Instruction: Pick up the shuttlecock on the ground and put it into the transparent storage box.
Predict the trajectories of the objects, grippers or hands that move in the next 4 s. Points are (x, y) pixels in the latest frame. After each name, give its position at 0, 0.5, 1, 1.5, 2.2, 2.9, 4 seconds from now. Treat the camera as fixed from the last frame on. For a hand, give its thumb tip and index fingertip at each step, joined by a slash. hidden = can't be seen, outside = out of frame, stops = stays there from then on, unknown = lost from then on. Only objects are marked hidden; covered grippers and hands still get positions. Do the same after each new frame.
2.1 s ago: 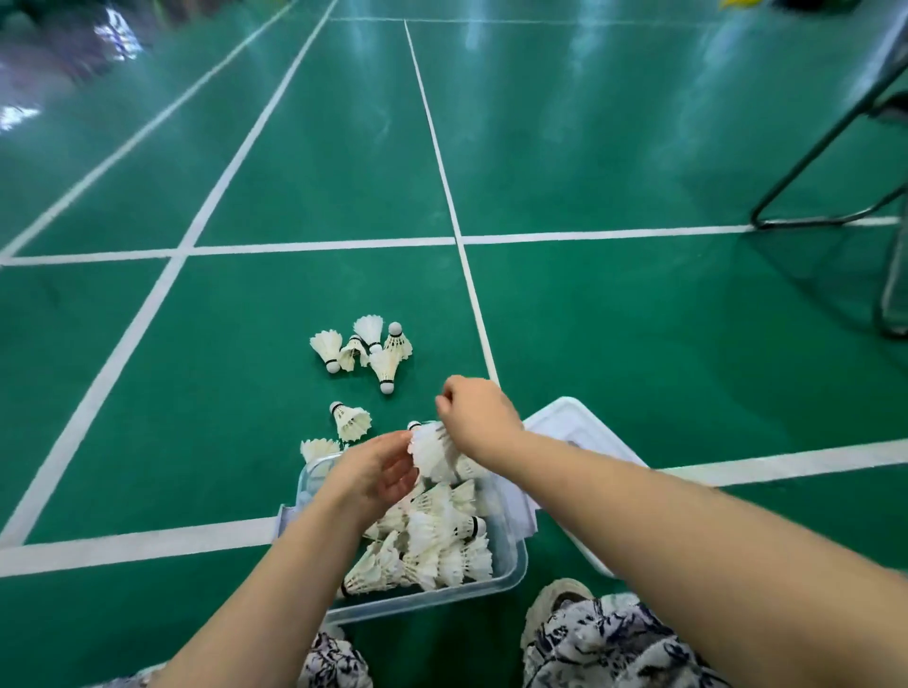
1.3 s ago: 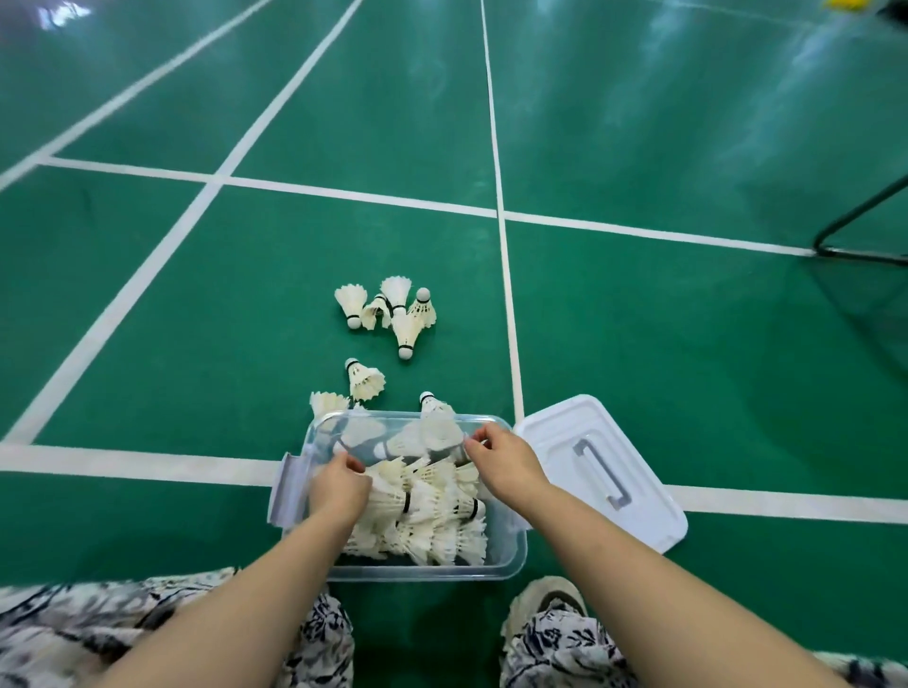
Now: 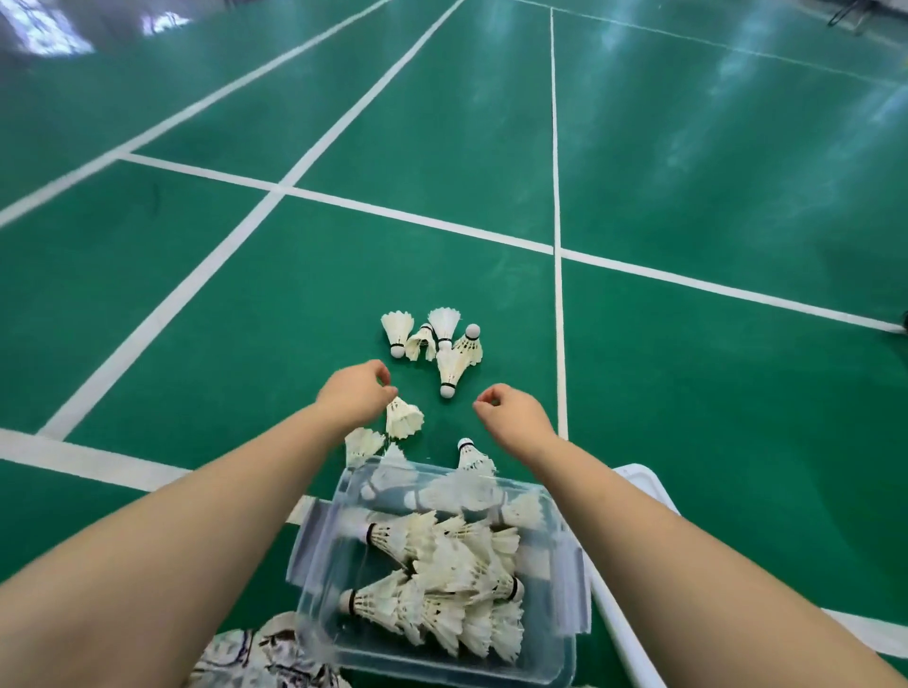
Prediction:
cream feather shuttlecock: (402, 416) (393, 406) (416, 371) (468, 452) (483, 497) (433, 515) (456, 561)
cream feather shuttlecock: (360, 448) (358, 449) (386, 392) (407, 545) (408, 536) hidden hidden
left hand: (396, 383)/(387, 380) (364, 430)/(362, 430) (399, 374)/(390, 375) (402, 505)/(396, 512) (422, 542)/(419, 547) (411, 484)/(418, 545) (365, 518)/(381, 498)
right hand: (479, 401)/(475, 406) (408, 416)/(412, 410) (437, 377)/(437, 395) (498, 458)/(488, 481) (502, 503)/(486, 518) (461, 522)/(456, 486) (481, 559)/(467, 535)

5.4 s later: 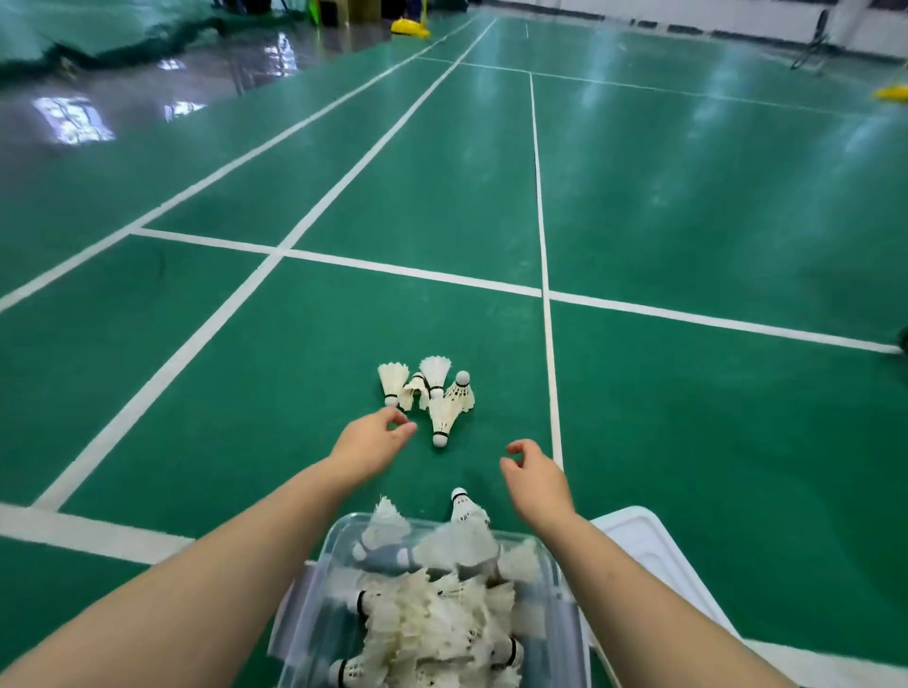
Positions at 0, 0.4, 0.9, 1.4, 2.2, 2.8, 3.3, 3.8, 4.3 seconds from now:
cream feather shuttlecock: (393, 383) (393, 383) (399, 388) (394, 398) (352, 483) (337, 457) stops
torn cream shuttlecock: (416, 390) (416, 390) (417, 390) (416, 403) (388, 491) (372, 458) (365, 462) (375, 464) (371, 465)
cream feather shuttlecock: (460, 392) (460, 392) (453, 397) (479, 407) hidden hidden hidden (459, 559) (402, 566)
cream feather shuttlecock: (443, 420) (443, 420) (436, 415) (446, 415) (407, 647) (340, 580) (340, 590) (309, 603) (309, 603)
left hand: (413, 420)/(407, 424) (417, 398)/(399, 365) (405, 387)/(402, 394) (403, 399)/(398, 411) (361, 491)/(359, 511) (344, 458)/(343, 482) stops
right hand: (509, 457)/(507, 446) (458, 404)/(480, 374) (430, 403)/(441, 403) (449, 410)/(460, 420) (452, 560)/(469, 566) (376, 531)/(409, 526) (392, 547)/(414, 524) (453, 564)/(442, 523) (377, 574)/(381, 563)

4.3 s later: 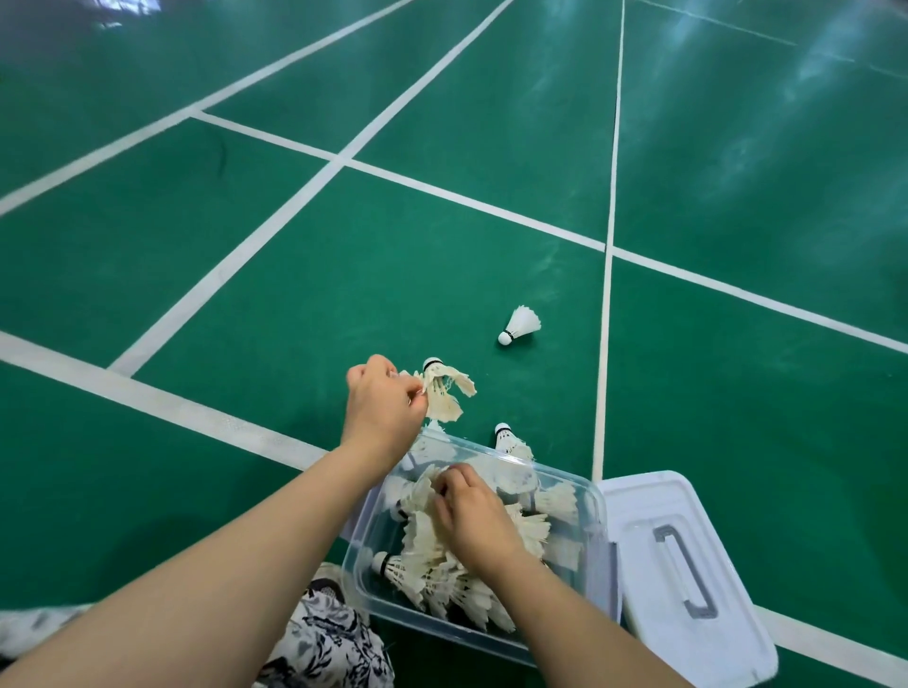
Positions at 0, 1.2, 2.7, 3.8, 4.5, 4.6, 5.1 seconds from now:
cream feather shuttlecock: (407, 377) (399, 381) (400, 379) (398, 386) (432, 410) (437, 413) (463, 431)
torn cream shuttlecock: (443, 387) (435, 390) (438, 389) (434, 394) (498, 456) (509, 464) (543, 511)
cream feather shuttlecock: (451, 485) (458, 482) (432, 480) (427, 488) hidden hidden hidden
left hand: (418, 380)/(415, 400) (409, 382)/(408, 401) (409, 384)/(409, 400) (409, 389)/(407, 404) (479, 452)/(467, 461) (494, 472)/(479, 481) (474, 441)/(468, 448)
right hand: (433, 488)/(435, 478) (448, 490)/(457, 449) (460, 467)/(450, 467) (452, 475)/(456, 465) (525, 453)/(502, 501) (529, 458)/(503, 498) (561, 513)/(549, 527)

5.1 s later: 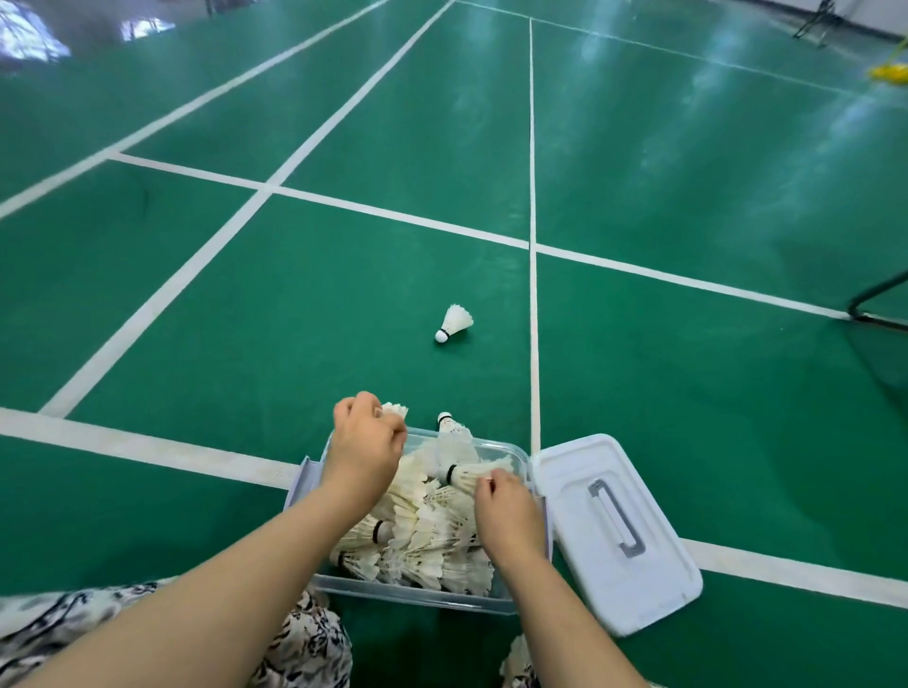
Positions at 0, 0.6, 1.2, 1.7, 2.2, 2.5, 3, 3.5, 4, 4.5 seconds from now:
cream feather shuttlecock: (393, 414) (405, 428) (467, 460) (443, 488) (437, 482) stops
torn cream shuttlecock: (475, 477) (433, 470) hidden hidden hidden hidden hidden hidden hidden hidden
ragged white shuttlecock: (454, 437) (454, 437) (454, 437) (454, 437) (454, 437) (454, 437) (454, 437) (450, 419) stops
left hand: (400, 419)/(398, 428) (413, 432)/(407, 438) (436, 449)/(446, 436) (358, 455)/(386, 404) (353, 447)/(366, 396) (356, 401)/(364, 359) (403, 385)/(402, 371) (386, 438)/(389, 432) (404, 428)/(436, 415) (418, 435)/(437, 449)
right hand: (489, 474)/(483, 490) (432, 463)/(447, 446) (473, 478)/(478, 492) (464, 484)/(460, 496) (454, 477)/(462, 463) (498, 424)/(497, 413) (457, 399)/(464, 404) (436, 412)/(440, 403) (453, 424)/(442, 405) (467, 417)/(444, 402)

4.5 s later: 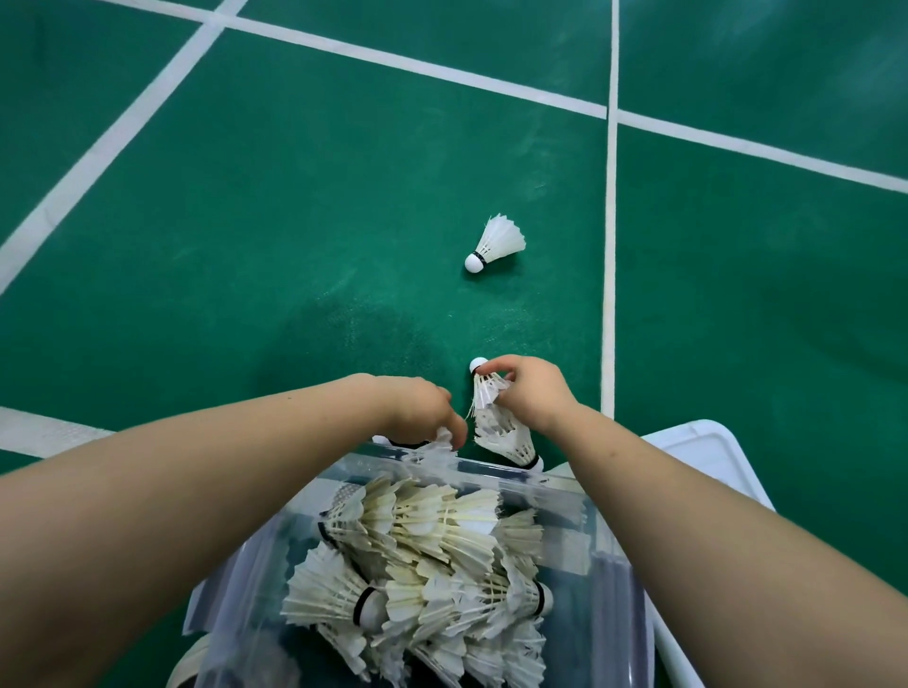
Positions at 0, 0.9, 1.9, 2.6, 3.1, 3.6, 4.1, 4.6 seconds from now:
ragged white shuttlecock: (490, 390) (502, 337) (510, 535) (521, 541) (530, 545) stops
frayed white shuttlecock: (399, 440) (373, 326) (380, 419) (382, 501) (379, 587) (401, 592) (461, 651) (419, 672)
white feather shuttlecock: (433, 455) (419, 371) (464, 416) (469, 533) outside (319, 679) outside outside
left hand: (434, 425)/(462, 442) (392, 343)/(403, 344) (404, 391)/(425, 391) (419, 494)/(434, 481) (325, 574)/(420, 537) (363, 594)/(404, 585) (441, 648)/(459, 641) (422, 574)/(433, 520)
right hand: (509, 397)/(474, 371) (525, 334)/(502, 312) (550, 537)/(497, 505) (518, 601)/(522, 496) outside outside/(367, 658) (425, 662)/(446, 620) (410, 682)/(419, 664)

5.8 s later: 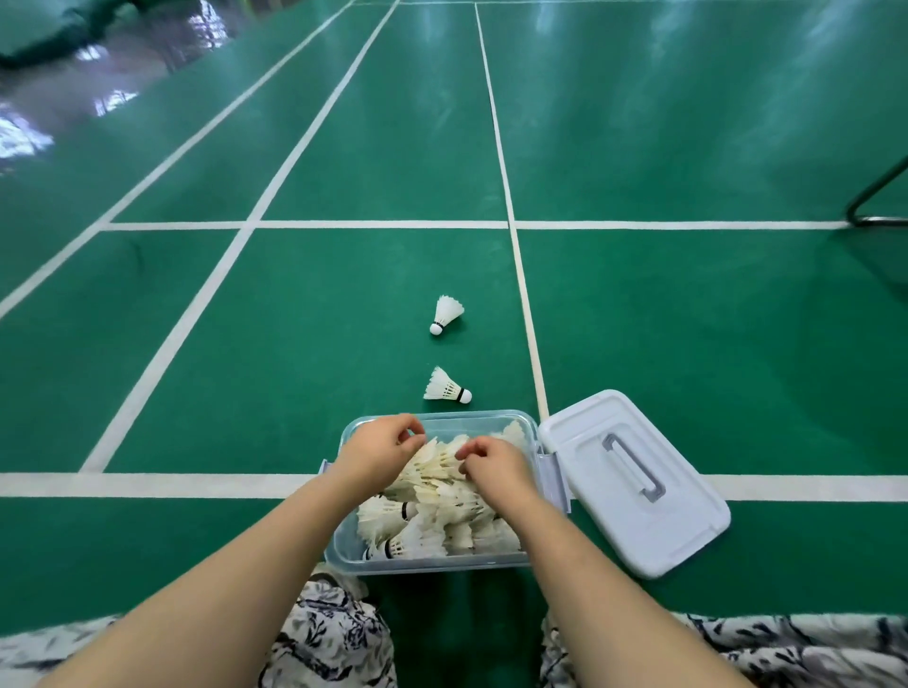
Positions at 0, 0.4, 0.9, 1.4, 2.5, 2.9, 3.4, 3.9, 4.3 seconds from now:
bright white shuttlecock: (445, 314) (445, 314) (445, 314) (433, 313) (456, 522) (429, 536) (437, 533) stops
white feather shuttlecock: (447, 387) (447, 387) (444, 373) (423, 369) (393, 482) (414, 496) (460, 503) (476, 491) (471, 514)
left hand: (424, 431)/(423, 433) (437, 367)/(427, 360) (431, 356)/(431, 345) (410, 343)/(412, 338) (366, 444)/(372, 439) (400, 462)/(398, 446) (449, 461)/(449, 450) (454, 457)/(446, 433) (450, 462)/(440, 441)
right hand: (472, 460)/(451, 457) (508, 366)/(492, 364) (457, 315)/(477, 307) (441, 313)/(442, 320) (475, 505)/(480, 522) (442, 545)/(456, 557) (440, 480)/(437, 431) (469, 469)/(489, 479) (458, 524)/(466, 545)

